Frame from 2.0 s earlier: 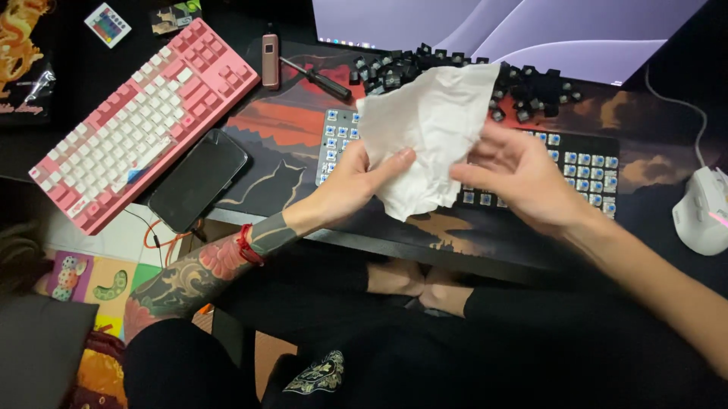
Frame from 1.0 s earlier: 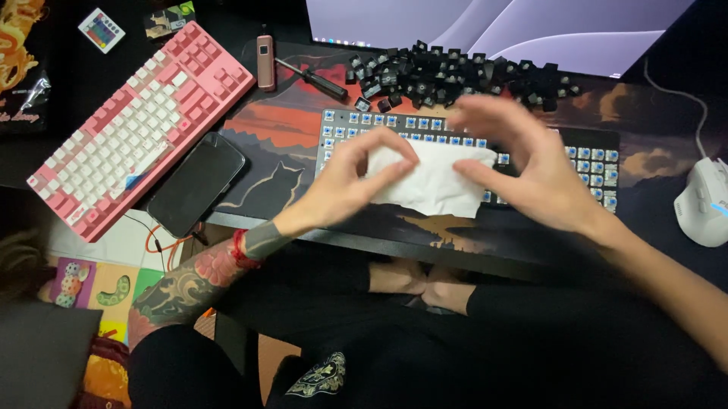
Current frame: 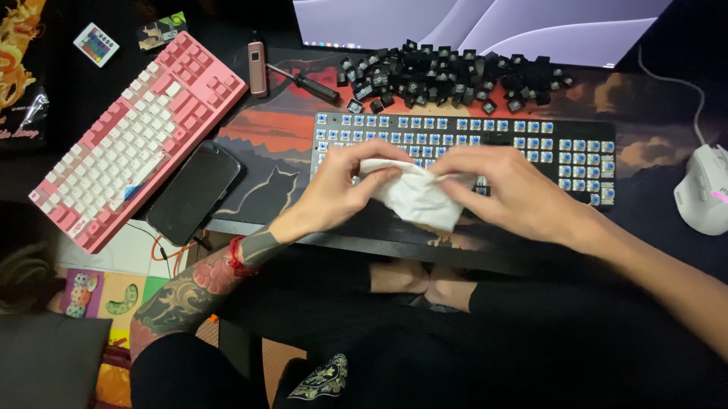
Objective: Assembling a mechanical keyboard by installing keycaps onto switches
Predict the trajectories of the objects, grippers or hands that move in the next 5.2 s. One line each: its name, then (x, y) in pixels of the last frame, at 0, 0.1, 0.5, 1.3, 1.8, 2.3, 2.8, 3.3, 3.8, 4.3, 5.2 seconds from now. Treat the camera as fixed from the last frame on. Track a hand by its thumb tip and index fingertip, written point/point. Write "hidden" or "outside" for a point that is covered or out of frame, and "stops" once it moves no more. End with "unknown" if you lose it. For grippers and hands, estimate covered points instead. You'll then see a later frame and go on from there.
white tissue: (419, 193) (419, 187) (432, 192) (419, 189) (426, 193) (423, 192) (423, 192) (397, 200) (268, 173) (234, 138) (269, 162)
left hand: (396, 173)/(410, 158) (397, 175)/(412, 162) (401, 180)/(415, 167) (401, 177)/(414, 167) (399, 178)/(413, 167) (400, 179)/(414, 168) (397, 177)/(412, 167) (373, 174)/(387, 164) (260, 133)/(263, 108) (322, 130)/(307, 139) (278, 142)/(263, 106)
right hand: (450, 185)/(430, 185) (448, 181)/(427, 167) (457, 175)/(445, 172) (451, 183)/(437, 183) (453, 183)/(437, 181) (456, 177)/(435, 165) (448, 183)/(436, 175) (436, 186)/(427, 188) (465, 95)/(460, 65) (374, 82)/(376, 62) (405, 116)/(398, 100)

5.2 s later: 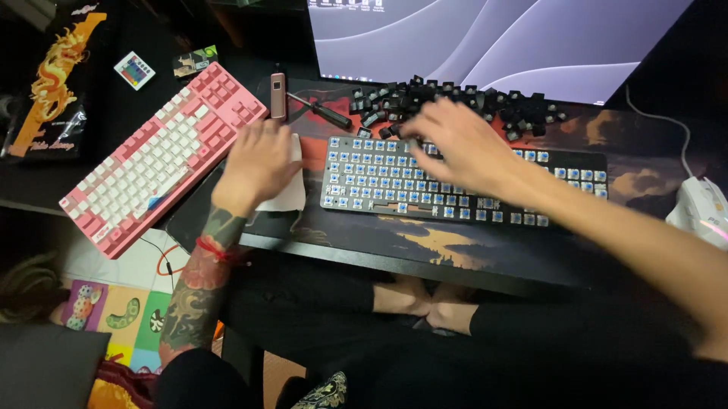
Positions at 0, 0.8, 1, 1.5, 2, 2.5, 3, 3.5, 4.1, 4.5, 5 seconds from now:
white tissue: (286, 185) (304, 166) (309, 165) (317, 149) (320, 169) (317, 146) (282, 159) hidden hidden hidden (258, 159)
wide black keycap: hidden (545, 151) (536, 160) (528, 163) (525, 172) (540, 141) (491, 145) (370, 171) (342, 170) (342, 163) (378, 160)
left hand: (295, 168)/(283, 134) (306, 133)/(281, 141) (305, 132)/(291, 136) (301, 126)/(295, 121) (319, 129)/(294, 153) (291, 135)/(319, 115) (261, 130)/(282, 127) (288, 152)/(305, 120) (278, 164)/(270, 142) (289, 174)/(280, 146) (354, 161)/(363, 132)
right hand: (417, 146)/(410, 131) (528, 180)/(562, 130) (519, 188)/(549, 141) (515, 191)/(542, 143) (513, 199)/(534, 153) (524, 168)/(551, 128) (486, 160)/(482, 138) (359, 182)/(358, 171) (343, 176)/(337, 155) (343, 169)/(325, 147) (385, 153)/(366, 130)

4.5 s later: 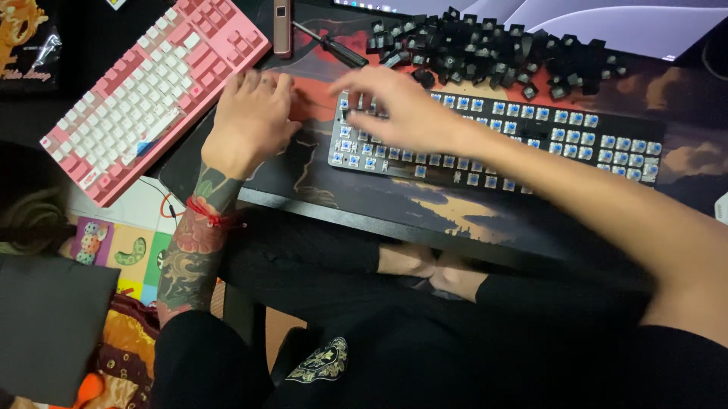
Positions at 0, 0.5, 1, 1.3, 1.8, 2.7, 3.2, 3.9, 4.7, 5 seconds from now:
wide black keycap: (354, 115) (398, 115) (350, 113) (343, 118) stops
wide black keycap: hidden hidden hidden hidden hidden hidden hidden (392, 117) (347, 132) (341, 132)
left hand: (291, 120)/(281, 85) (369, 113)/(382, 76) (343, 117)/(339, 102) (329, 124)/(326, 109) (326, 125)/(329, 111) (317, 100)/(316, 94) (323, 100)/(322, 95) (378, 128)/(382, 98) (331, 134)/(320, 100) (328, 136)/(314, 130)
right hand: (354, 119)/(334, 91) (409, 106)/(385, 74) (429, 124)/(431, 149) (432, 165)/(421, 174) (435, 167)/(425, 180) (429, 88)/(425, 75) (376, 67)/(373, 53) (396, 98)/(384, 63) (350, 136)/(347, 126) (346, 139)/(347, 130)

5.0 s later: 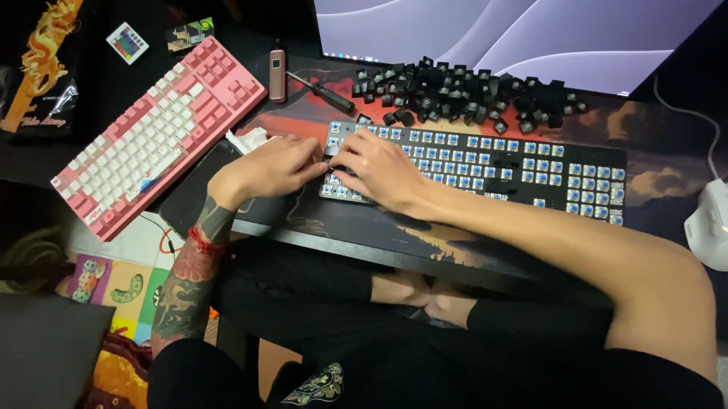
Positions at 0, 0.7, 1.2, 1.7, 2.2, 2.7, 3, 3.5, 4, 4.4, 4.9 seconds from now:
wide black keycap: hidden hidden hidden hidden hidden hidden hidden hidden (364, 144) (347, 166) (336, 179)
left hand: (322, 170)/(310, 164) (319, 167)/(302, 168) (319, 163)/(307, 165) (321, 171)/(307, 171) (320, 170)/(309, 171) (314, 161)/(317, 152) (330, 166)/(332, 157) (335, 169)/(337, 165) (354, 150)/(359, 128) (333, 167)/(330, 154) (319, 187)/(322, 164)
right hand: (338, 172)/(339, 163) (339, 170)/(337, 165) (338, 168)/(337, 165) (335, 172)/(339, 170) (336, 173)/(345, 171) (426, 104)/(435, 95) (452, 100)/(449, 67) (441, 81)/(438, 72) (378, 140)/(374, 131) (358, 173)/(355, 153) (340, 183)/(340, 173)

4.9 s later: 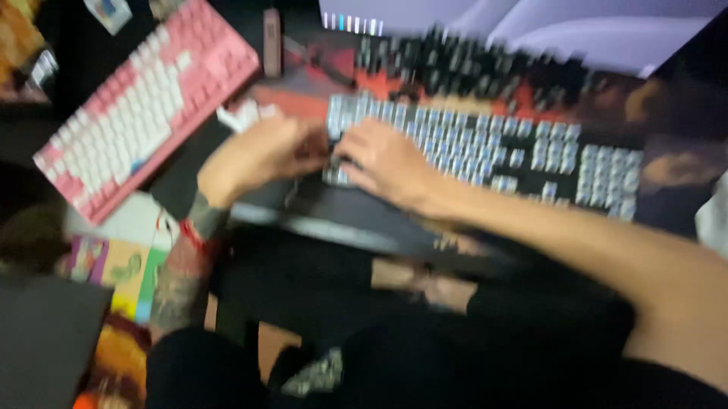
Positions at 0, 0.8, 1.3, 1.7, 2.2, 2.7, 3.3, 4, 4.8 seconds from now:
left hand: (319, 169)/(322, 144) (316, 152)/(310, 162) (318, 155)/(315, 162) (322, 157)/(310, 162) (322, 155)/(310, 157) (349, 131)/(349, 111) (361, 176)/(370, 110) stops
right hand: (341, 164)/(341, 154) (338, 160)/(336, 158) (342, 162)/(341, 160) (345, 171)/(333, 162) (359, 164)/(341, 150) (444, 69)/(442, 44) (454, 55)/(448, 26) (490, 56)/(492, 29) (464, 67)/(472, 54)

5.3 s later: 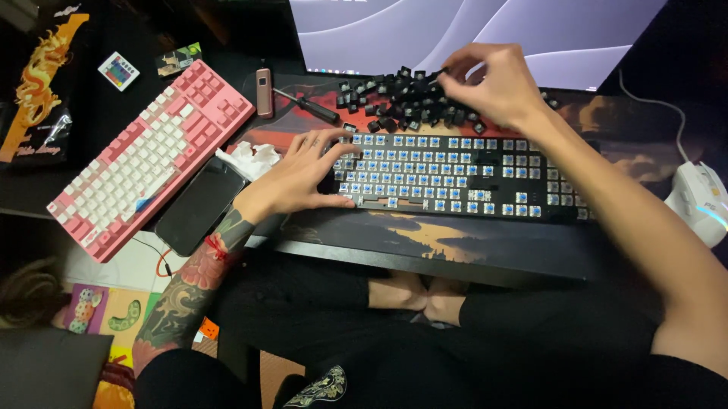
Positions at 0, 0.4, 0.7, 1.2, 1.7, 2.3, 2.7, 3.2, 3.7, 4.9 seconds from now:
black spacebar keycap: (419, 87) (424, 86) (410, 89) (390, 147) (392, 190) (391, 208) (393, 202) (391, 201) (392, 200) (383, 209)
left hand: (353, 205)/(357, 148) (352, 206)/(355, 149) (357, 158)/(346, 116) (364, 161)/(372, 137) (372, 198)/(383, 176) (367, 212)/(372, 197) (374, 213)/(369, 198) (376, 203)/(372, 198) (373, 202)/(371, 198) (327, 156)/(317, 150)
right hand: (446, 83)/(444, 70) (459, 60)/(464, 73) (450, 70)/(449, 85) (444, 126)/(445, 128) (411, 197)/(417, 181) (414, 217)/(413, 202) (411, 210)/(415, 202) (409, 204)/(416, 203) (411, 200)/(412, 198) (362, 184)/(366, 172)

